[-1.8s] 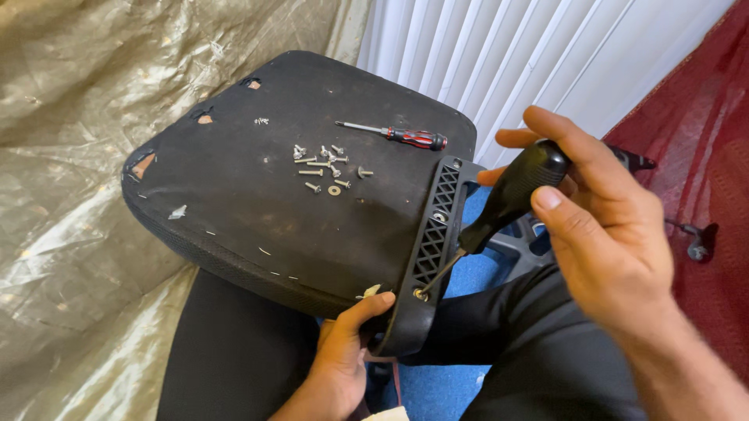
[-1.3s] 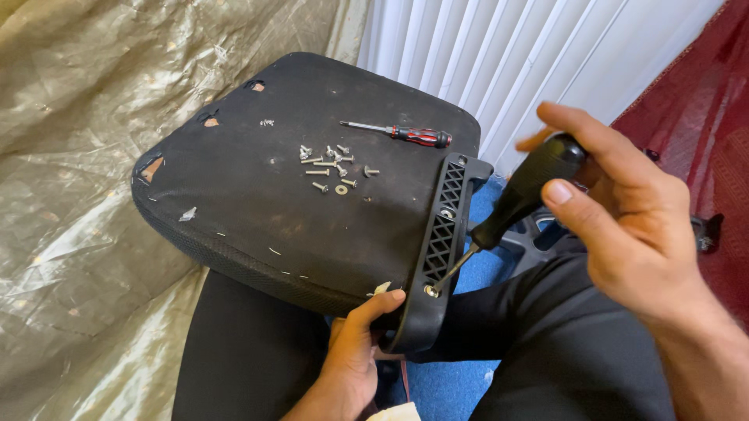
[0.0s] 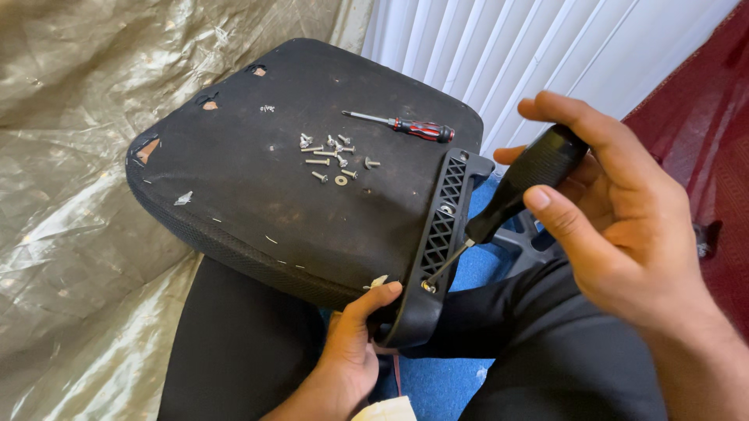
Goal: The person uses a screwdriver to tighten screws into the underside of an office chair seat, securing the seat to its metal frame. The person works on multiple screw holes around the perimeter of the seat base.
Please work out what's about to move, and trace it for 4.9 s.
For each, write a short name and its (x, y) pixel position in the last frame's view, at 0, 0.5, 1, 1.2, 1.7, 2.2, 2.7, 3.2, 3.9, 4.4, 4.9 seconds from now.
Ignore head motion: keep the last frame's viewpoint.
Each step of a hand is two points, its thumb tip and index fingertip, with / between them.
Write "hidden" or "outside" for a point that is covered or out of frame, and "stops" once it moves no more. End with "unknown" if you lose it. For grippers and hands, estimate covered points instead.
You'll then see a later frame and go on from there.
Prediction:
left hand: (393, 286)/(399, 289) (377, 273)/(386, 283) (369, 272)/(385, 285) (369, 271)/(380, 285) (366, 273)/(382, 287) (368, 274)/(387, 287) (370, 273)/(387, 288) (370, 272)/(386, 284) (373, 274)/(391, 288) (373, 275)/(385, 286) (368, 273)/(381, 284)
right hand: (534, 195)/(548, 110) (544, 190)/(547, 110) (551, 164)/(564, 106) (555, 173)/(561, 113) (571, 171)/(569, 100) (558, 182)/(566, 98) (510, 192)/(535, 124) (510, 195)/(525, 121) (542, 182)/(541, 122) (579, 174)/(554, 109) (540, 183)/(547, 131)

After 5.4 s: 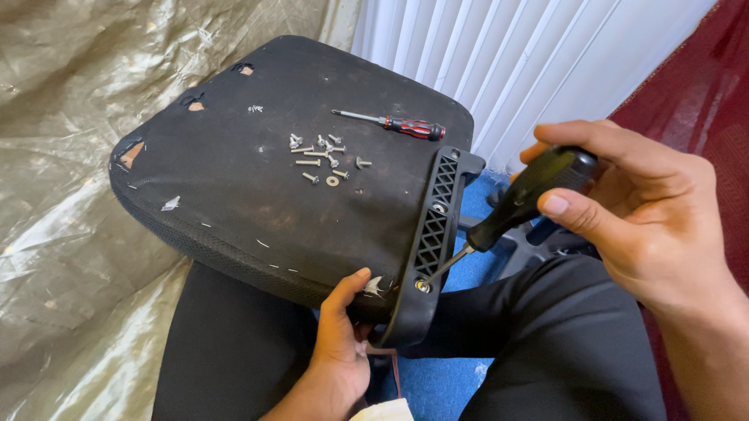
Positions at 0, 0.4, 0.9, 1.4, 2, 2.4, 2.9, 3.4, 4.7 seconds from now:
left hand: (364, 275)/(375, 285) (365, 274)/(377, 286) (365, 277)/(380, 288) (362, 276)/(379, 293) (365, 275)/(376, 292) (405, 299)/(341, 277) (405, 294)/(349, 281) (403, 292)/(353, 280) (400, 295)/(360, 280)
right hand: (542, 195)/(542, 131) (555, 200)/(538, 124) (553, 179)/(543, 112) (523, 188)/(541, 120) (531, 184)/(540, 126) (525, 186)/(529, 128) (518, 186)/(528, 122) (527, 182)/(531, 120) (531, 192)/(549, 110)

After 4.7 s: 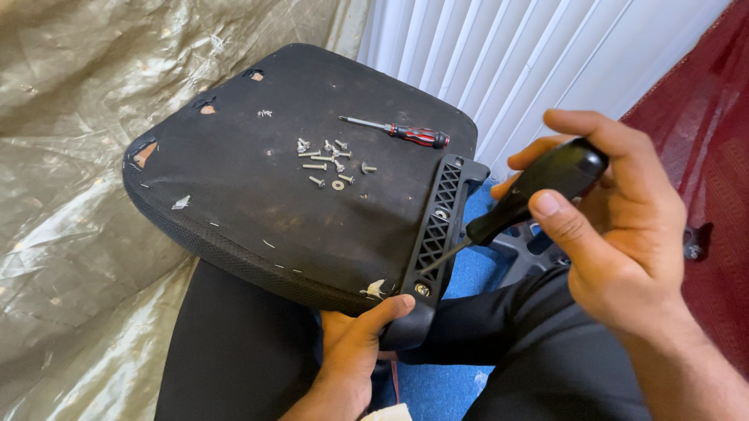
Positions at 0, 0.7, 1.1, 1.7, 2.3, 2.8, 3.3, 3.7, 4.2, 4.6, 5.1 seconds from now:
right hand: (538, 197)/(556, 119) (535, 205)/(546, 134) (536, 203)/(549, 131) (540, 203)/(550, 135) (525, 188)/(541, 129) (549, 187)/(548, 130) (542, 201)/(539, 143) (543, 217)/(520, 161) (542, 188)/(531, 119) (542, 179)/(534, 129) (545, 173)/(543, 125)

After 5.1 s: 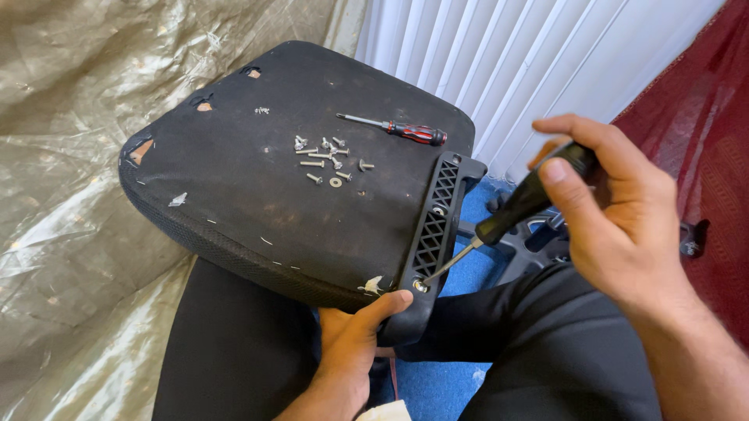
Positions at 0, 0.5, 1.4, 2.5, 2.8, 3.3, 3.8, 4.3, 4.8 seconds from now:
right hand: (545, 172)/(543, 125) (531, 174)/(543, 123) (528, 187)/(537, 126) (534, 186)/(540, 142) (561, 177)/(552, 109) (553, 187)/(549, 110) (534, 187)/(539, 124) (538, 189)/(540, 126) (527, 195)/(537, 128)

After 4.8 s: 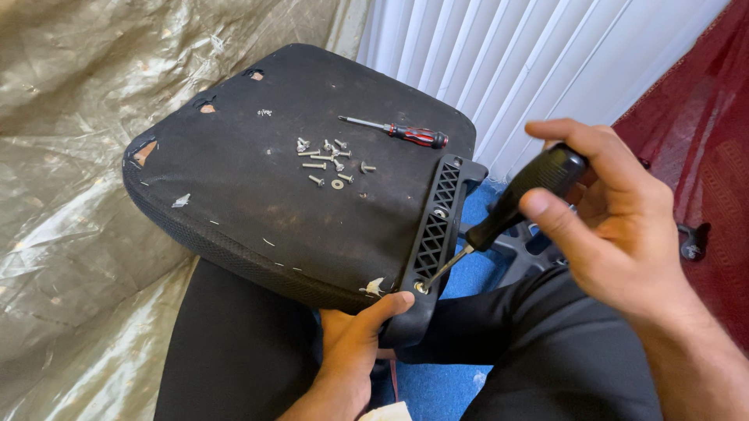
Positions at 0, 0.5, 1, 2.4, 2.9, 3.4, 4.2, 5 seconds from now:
right hand: (527, 197)/(537, 131) (539, 188)/(538, 131) (533, 183)/(543, 132) (545, 195)/(540, 120) (553, 185)/(536, 128) (544, 187)/(541, 128) (557, 189)/(534, 139) (527, 191)/(534, 141)

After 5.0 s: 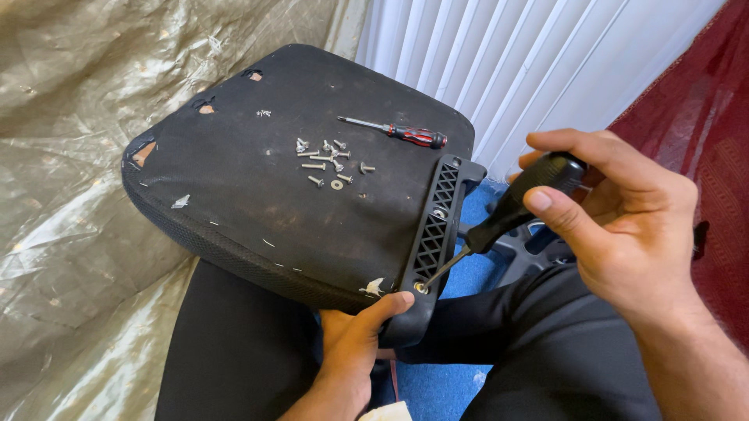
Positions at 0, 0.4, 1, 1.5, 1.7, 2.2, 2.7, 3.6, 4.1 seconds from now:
right hand: (528, 191)/(534, 141) (556, 192)/(544, 132) (542, 185)/(538, 127) (552, 186)/(542, 132) (529, 187)/(538, 145) (550, 190)/(542, 143) (548, 198)/(542, 137) (538, 176)/(546, 132) (529, 181)/(545, 138)

